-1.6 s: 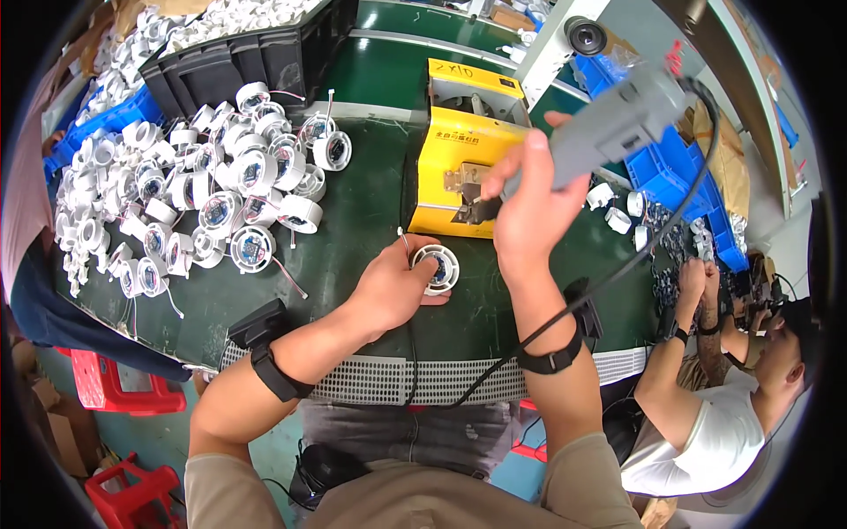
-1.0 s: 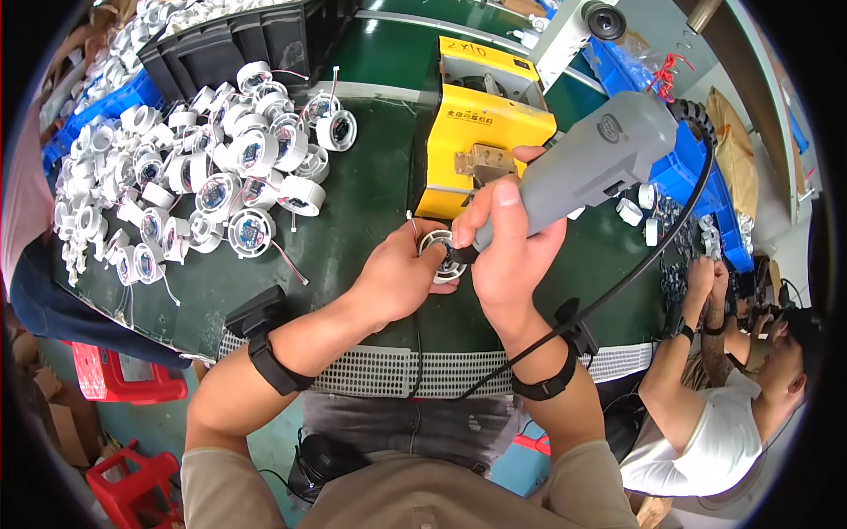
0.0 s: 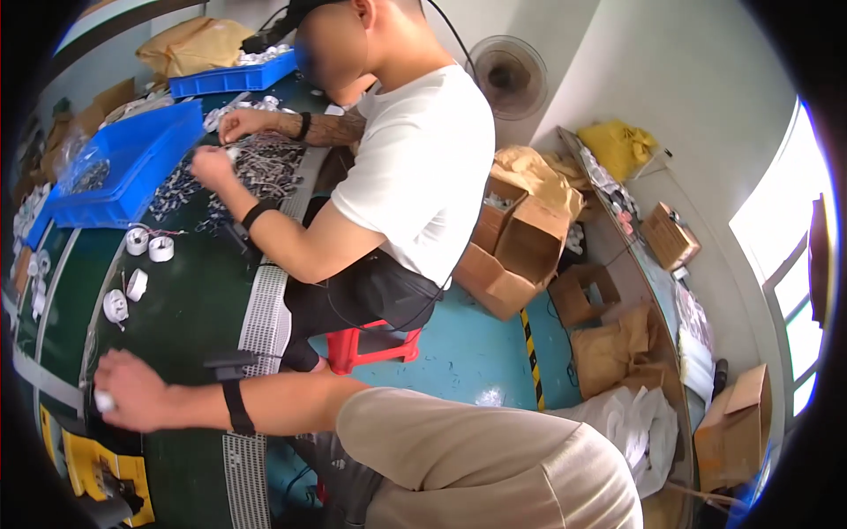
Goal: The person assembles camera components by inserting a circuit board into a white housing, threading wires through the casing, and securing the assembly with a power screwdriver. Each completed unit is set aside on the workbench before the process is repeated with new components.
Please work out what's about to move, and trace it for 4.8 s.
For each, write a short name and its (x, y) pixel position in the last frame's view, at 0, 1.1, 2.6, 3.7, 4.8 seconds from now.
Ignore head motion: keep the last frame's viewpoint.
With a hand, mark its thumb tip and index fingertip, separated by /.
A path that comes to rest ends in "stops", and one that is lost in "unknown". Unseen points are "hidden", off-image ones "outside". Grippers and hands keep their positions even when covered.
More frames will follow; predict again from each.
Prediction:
white round camera housing: (105, 399) hidden outside (161, 525) (175, 516)
left hand: outside outside outside/(136, 507) (169, 517)/(140, 494) (175, 507)/(168, 491)
right hand: (115, 418)/(111, 395) outside (157, 504)/(140, 502) (167, 512)/(149, 504) unknown

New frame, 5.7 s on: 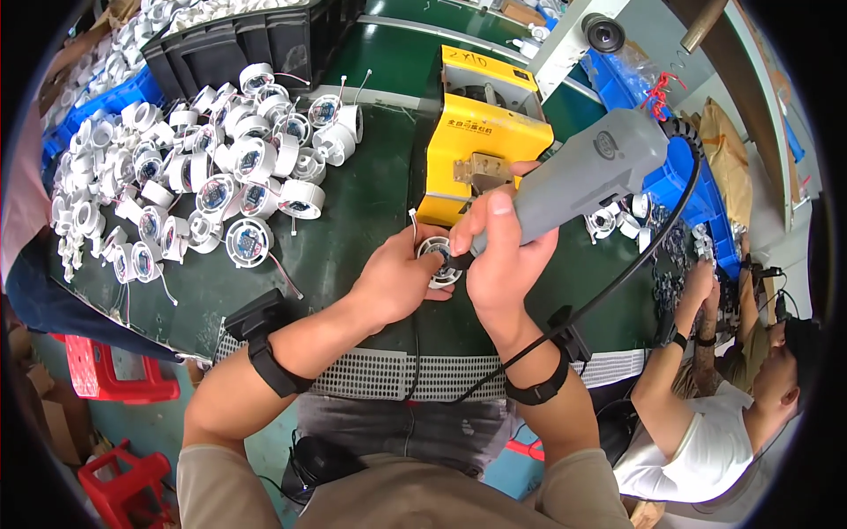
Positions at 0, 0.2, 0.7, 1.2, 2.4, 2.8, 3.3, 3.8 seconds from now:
gray power screwdriver: (576, 179) (555, 187) (417, 109) stops
white round camera housing: (439, 262) (429, 261) (281, 160) (357, 189) stops
white round camera housing: hidden hidden (583, 223) (473, 300) (427, 279) (435, 276) (452, 266) (454, 269)
left hand: (440, 253)/(446, 243) (435, 251)/(442, 241) (290, 158)/(251, 130) (481, 289)/(492, 271) (424, 216)/(446, 261) (435, 224)/(462, 253) (449, 238)/(469, 227) (446, 247)/(463, 205)
right hand: (499, 194)/(512, 161) (477, 210)/(491, 174) (577, 223)/(595, 216) (447, 312)/(484, 283) (458, 307)/(460, 300) (457, 286)/(464, 275) (482, 268)/(471, 248) (454, 275)/(467, 260)

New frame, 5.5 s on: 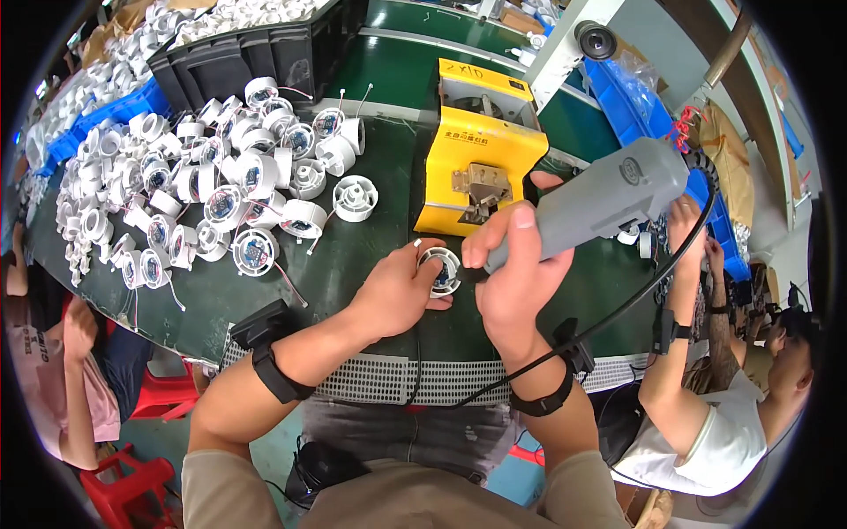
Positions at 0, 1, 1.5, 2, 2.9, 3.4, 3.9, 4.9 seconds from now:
gray power screwdriver: (593, 205) (434, 132) (434, 132) (434, 132) (434, 132) (434, 132) (434, 132) (601, 157)
white round camera housing: (438, 271) (249, 168) hidden hidden hidden hidden hidden hidden
white round camera housing: hidden hidden (559, 231) (447, 299) (441, 283) (445, 270) (448, 280) (439, 271)
left hand: (441, 259)/(446, 253) (279, 164)/(222, 130) (449, 311)/(449, 294) (470, 298)/(472, 260) (442, 240)/(461, 257) (441, 243)/(462, 246) (448, 268)/(478, 242) (446, 268)/(454, 251)
right hand: (520, 207)/(531, 173) (573, 202)/(580, 177) (556, 241)/(574, 233) (477, 292)/(475, 276) (459, 301)/(469, 301) (490, 280)/(492, 271) (462, 294)/(462, 271) (496, 163)/(539, 115)

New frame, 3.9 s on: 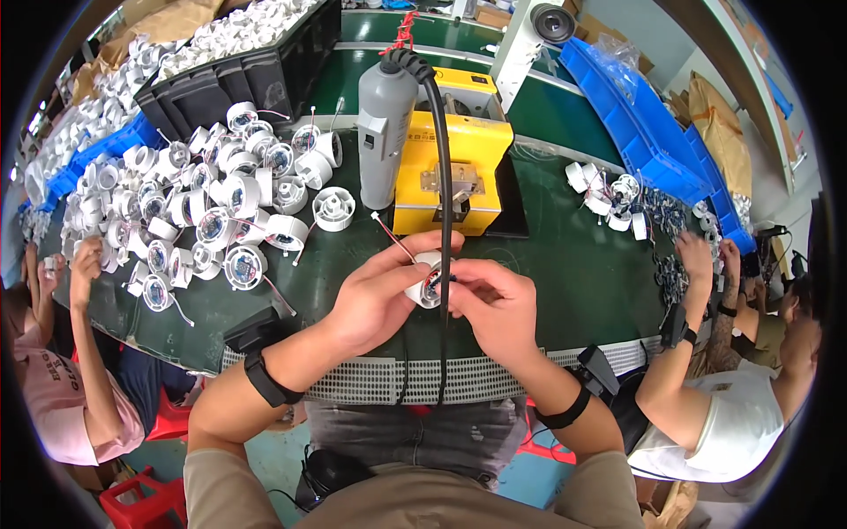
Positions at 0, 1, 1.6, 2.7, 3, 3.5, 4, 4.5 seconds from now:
gray power screwdriver: (383, 135) (549, 134) (558, 105) (498, 172) (379, 125) stops
white round camera housing: (429, 279) (425, 272) (427, 269) (409, 273) (223, 170) hidden hidden hidden
white round camera housing: hidden hidden hidden hidden hidden (594, 240) (573, 267) (426, 270)
white round camera housing: hidden hidden hidden hidden (584, 175) (532, 160) stops
white round camera housing: hidden hidden hidden hidden (604, 177) (545, 188) stops
white round camera housing: hidden hidden hidden hidden (606, 201) (549, 230) stops
left hand: (424, 267)/(455, 239) (430, 268)/(439, 250) (425, 263)/(434, 248) (413, 263)/(421, 250) (251, 187)/(209, 161) (295, 196)/(287, 207) (446, 330)/(455, 277) (440, 310)/(453, 233)
right hand: (445, 292)/(443, 269) (451, 158)/(495, 105) (497, 113)/(516, 100) (444, 218)/(447, 177) (605, 172)/(621, 168) (593, 212)/(607, 203) (579, 257)/(584, 248) (457, 256)/(452, 219)

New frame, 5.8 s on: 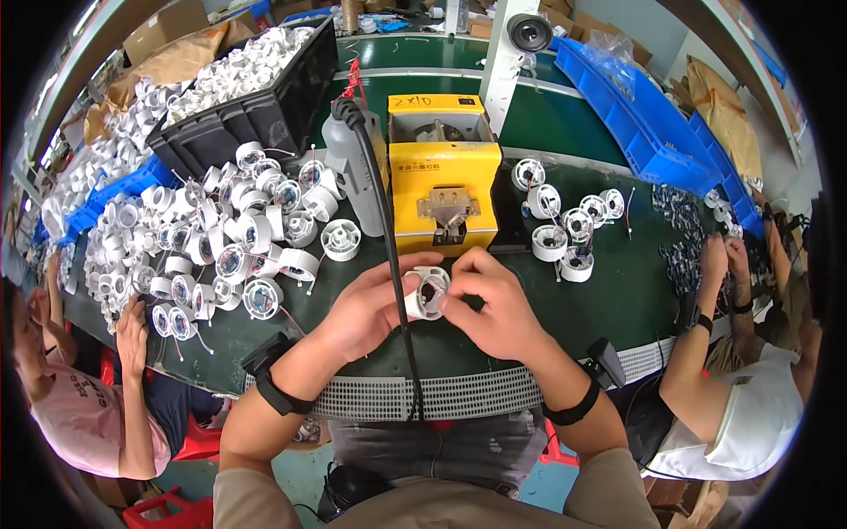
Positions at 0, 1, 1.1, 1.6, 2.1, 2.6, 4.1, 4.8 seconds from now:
gray power screwdriver: (355, 169) (355, 169) (355, 169) (355, 169) (361, 166) (543, 122) (523, 199) (457, 205)
white round camera housing: (426, 292) (429, 292) (431, 294) (439, 294) (423, 302) (429, 294) (427, 293) (274, 222)
left hand: (414, 273)/(436, 258) (416, 287)/(443, 249) (420, 289)/(446, 249) (438, 295)/(444, 242) (427, 288)/(437, 279) (431, 292)/(441, 276) (428, 287)/(437, 275) (303, 224)/(270, 194)
right hand: (443, 304)/(453, 299) (444, 295)/(448, 280) (443, 296)/(450, 284) (441, 288)/(449, 269) (355, 224)/(385, 166) (488, 128)/(502, 113) (445, 228)/(451, 201) (568, 287)/(583, 269)

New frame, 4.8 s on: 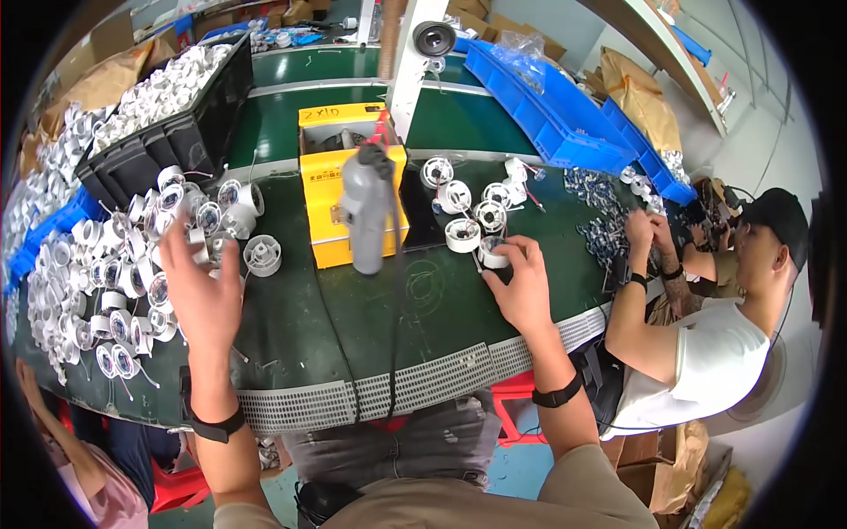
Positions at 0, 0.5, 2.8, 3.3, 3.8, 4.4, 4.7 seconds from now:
white round camera housing: (494, 251) (383, 310) hidden hidden (350, 297) (339, 297) hidden
left hand: (224, 245)/(190, 219) (364, 318)/(374, 286) (324, 281)/(301, 231) (285, 245)/(300, 221) (328, 278)/(336, 239) (315, 299)/(317, 270) (320, 282)/(325, 246)
right hand: (487, 274)/(499, 254) (374, 333)/(398, 313) (316, 272)/(307, 254) (306, 269)/(306, 247) (353, 302)/(354, 269) (351, 295)/(339, 273) (312, 261)/(302, 239)

